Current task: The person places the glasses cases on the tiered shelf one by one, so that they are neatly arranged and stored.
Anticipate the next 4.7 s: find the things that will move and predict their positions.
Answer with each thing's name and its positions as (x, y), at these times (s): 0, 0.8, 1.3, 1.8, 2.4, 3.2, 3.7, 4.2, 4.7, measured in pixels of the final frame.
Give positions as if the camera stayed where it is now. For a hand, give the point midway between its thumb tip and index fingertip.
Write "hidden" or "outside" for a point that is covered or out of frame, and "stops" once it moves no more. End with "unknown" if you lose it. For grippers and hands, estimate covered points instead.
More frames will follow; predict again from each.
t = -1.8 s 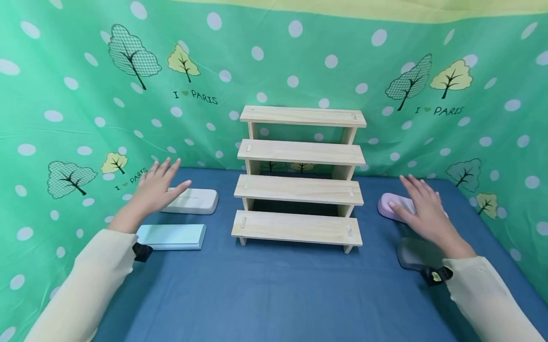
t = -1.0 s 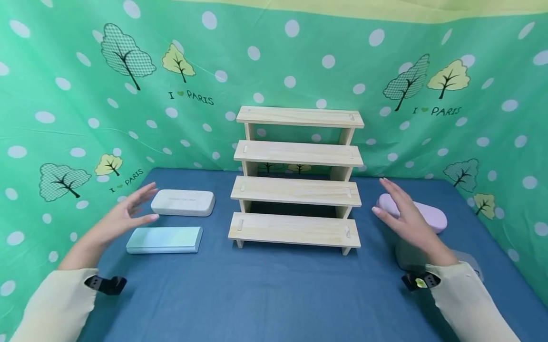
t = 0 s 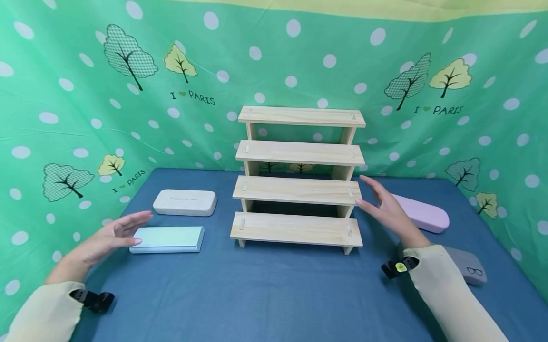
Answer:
light blue glasses case: (167, 238) (167, 238) (168, 239) (168, 240) (169, 233) (167, 211) (174, 190) (191, 172) (210, 157)
left hand: (138, 227) (144, 237) (146, 239) (145, 242) (145, 235) (139, 213) (145, 193) (162, 173) (182, 157)

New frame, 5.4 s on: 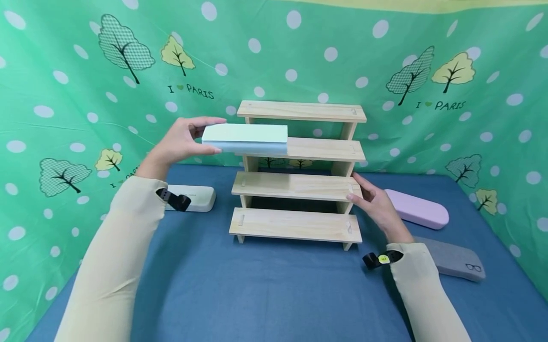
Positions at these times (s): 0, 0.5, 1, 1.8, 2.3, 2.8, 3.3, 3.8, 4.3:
light blue glasses case: (245, 139) (267, 127) (288, 124) (298, 112) (300, 105) stops
left hand: (218, 135) (240, 123) (261, 118) (273, 109) (275, 101) (277, 98) (278, 97) (278, 99) (273, 95)

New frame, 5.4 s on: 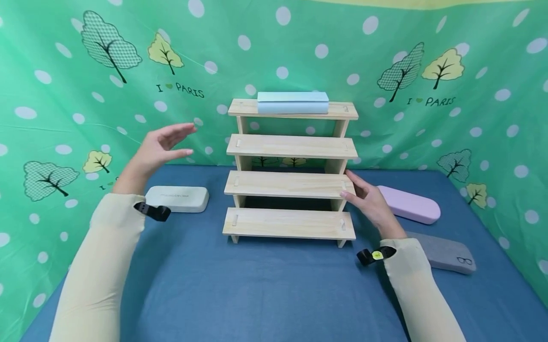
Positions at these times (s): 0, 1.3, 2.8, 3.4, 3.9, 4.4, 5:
white glasses case: (177, 199) (177, 199) (178, 198) (178, 199) (179, 195) (175, 183) (174, 168)
left hand: (188, 139) (159, 186) (159, 196) (161, 200) (162, 195) (157, 183) (153, 168)

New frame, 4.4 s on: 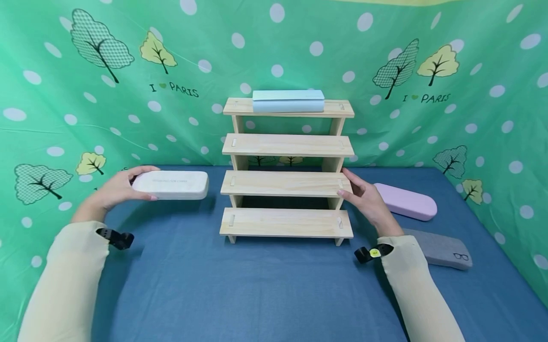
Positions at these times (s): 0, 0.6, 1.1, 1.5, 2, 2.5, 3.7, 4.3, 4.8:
white glasses case: (170, 184) (168, 169) (197, 156) (224, 148) (251, 142) (266, 139) (287, 137) stops
left hand: (152, 184) (148, 169) (179, 156) (206, 147) (233, 142) (248, 137) (270, 135) (271, 135) (266, 132)

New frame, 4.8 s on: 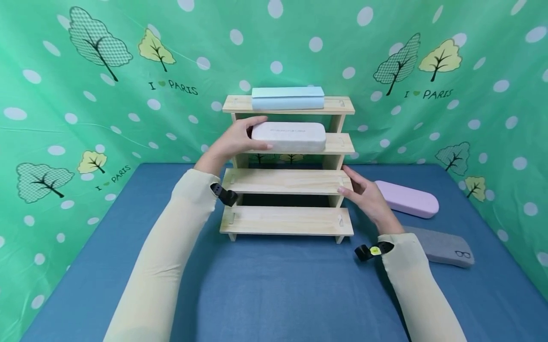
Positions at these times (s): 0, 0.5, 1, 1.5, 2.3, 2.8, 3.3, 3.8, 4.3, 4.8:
left hand: (266, 130) (234, 139) (214, 162) (218, 173) (228, 176) stops
right hand: (340, 176) (339, 176) (339, 177) (358, 189) (438, 224) (455, 229) (452, 234) (445, 240) (443, 244) (446, 248)

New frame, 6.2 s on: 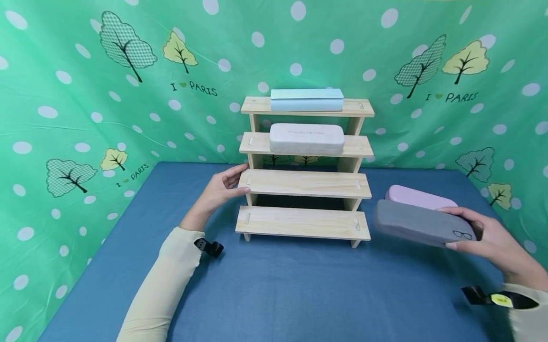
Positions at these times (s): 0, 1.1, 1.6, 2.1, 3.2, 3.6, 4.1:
gray glasses case: (425, 224) (347, 188) (326, 179) (312, 177) (305, 177) stops
right hand: (440, 226) (361, 189) (339, 179) (325, 175) (320, 175) (324, 174) (345, 176)

